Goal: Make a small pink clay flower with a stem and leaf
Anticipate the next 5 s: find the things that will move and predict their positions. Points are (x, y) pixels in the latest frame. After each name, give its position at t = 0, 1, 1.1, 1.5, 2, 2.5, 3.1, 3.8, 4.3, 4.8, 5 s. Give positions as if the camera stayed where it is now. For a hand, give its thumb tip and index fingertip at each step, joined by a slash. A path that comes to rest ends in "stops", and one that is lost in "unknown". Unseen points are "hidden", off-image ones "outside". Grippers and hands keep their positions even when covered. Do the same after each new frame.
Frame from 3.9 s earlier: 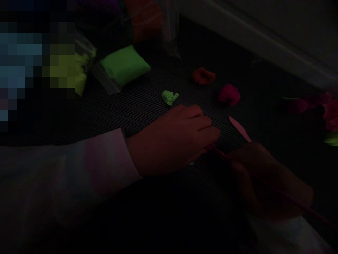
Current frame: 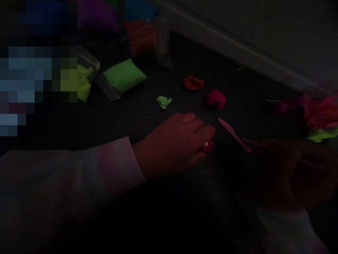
thin pink sculpting stick: (293, 157) (241, 119) (243, 118) (247, 121) (246, 124) (264, 135) (262, 132) stops
small pink clay flower with stem: (208, 146) (199, 139) (200, 139) (200, 139) (194, 132) (195, 132) (191, 129) (193, 133) stops
small green clay leaf: (180, 155) (180, 155) (180, 155) (180, 155) (180, 155) (180, 155) (180, 155) (183, 158) (182, 159) (181, 161) (181, 167)
left hand: (205, 152)/(209, 138) (201, 157)/(209, 120) (205, 158)/(214, 121) (199, 154)/(215, 127) (191, 144)/(208, 119) (191, 143)/(211, 120) (186, 139)/(211, 120) (193, 135)/(209, 118) (196, 136)/(206, 117) (196, 136)/(206, 118) (196, 136)/(207, 120)
right hand: (274, 152)/(269, 147) (243, 126)/(234, 113) (243, 125)/(235, 113) (256, 130)/(243, 116) (255, 128)/(242, 121) (247, 127)/(237, 120) (230, 144)/(221, 134) (182, 164)/(184, 159) (185, 186)/(183, 160) (181, 167)/(182, 163) (176, 181)/(181, 165)

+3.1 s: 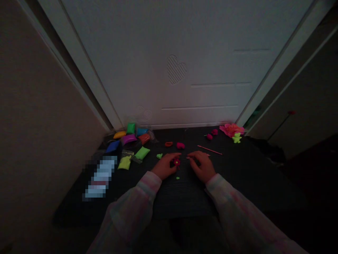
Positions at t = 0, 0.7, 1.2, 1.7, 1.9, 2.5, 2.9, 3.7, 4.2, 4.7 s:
left hand: (176, 168)/(181, 155) (177, 164)/(180, 154) (178, 164)/(179, 154) (178, 164)/(179, 155) (179, 164)/(180, 155) (179, 164)/(180, 156) (179, 164)/(180, 157) (174, 158)/(176, 153) (163, 159)/(164, 157) (164, 159)/(166, 159)
right hand: (190, 160)/(187, 158) (180, 181)/(180, 179) (185, 191)/(178, 178) (179, 183)/(180, 182) (179, 190)/(180, 183) (179, 207)/(177, 184) (180, 207)/(176, 184) (185, 199)/(182, 178) (183, 206)/(179, 184) (187, 203)/(180, 180)

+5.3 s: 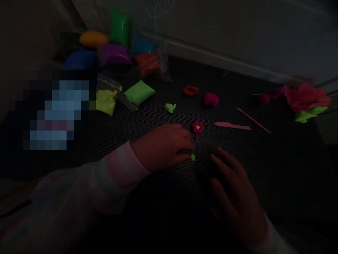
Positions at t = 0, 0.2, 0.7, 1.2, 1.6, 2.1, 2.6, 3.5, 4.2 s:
small green clay leaf: (193, 157) (193, 158) (191, 137) stops
left hand: (190, 156)/(193, 153) (191, 158)/(192, 157) (189, 139)/(192, 136) (190, 139)/(191, 136) (191, 139)/(192, 134) (191, 137)/(192, 136) stops
right hand: (213, 181)/(211, 156) (214, 180)/(213, 156) (214, 180)/(212, 159) (213, 180)/(211, 160) (218, 182)/(212, 161) (203, 146)/(199, 144) stops

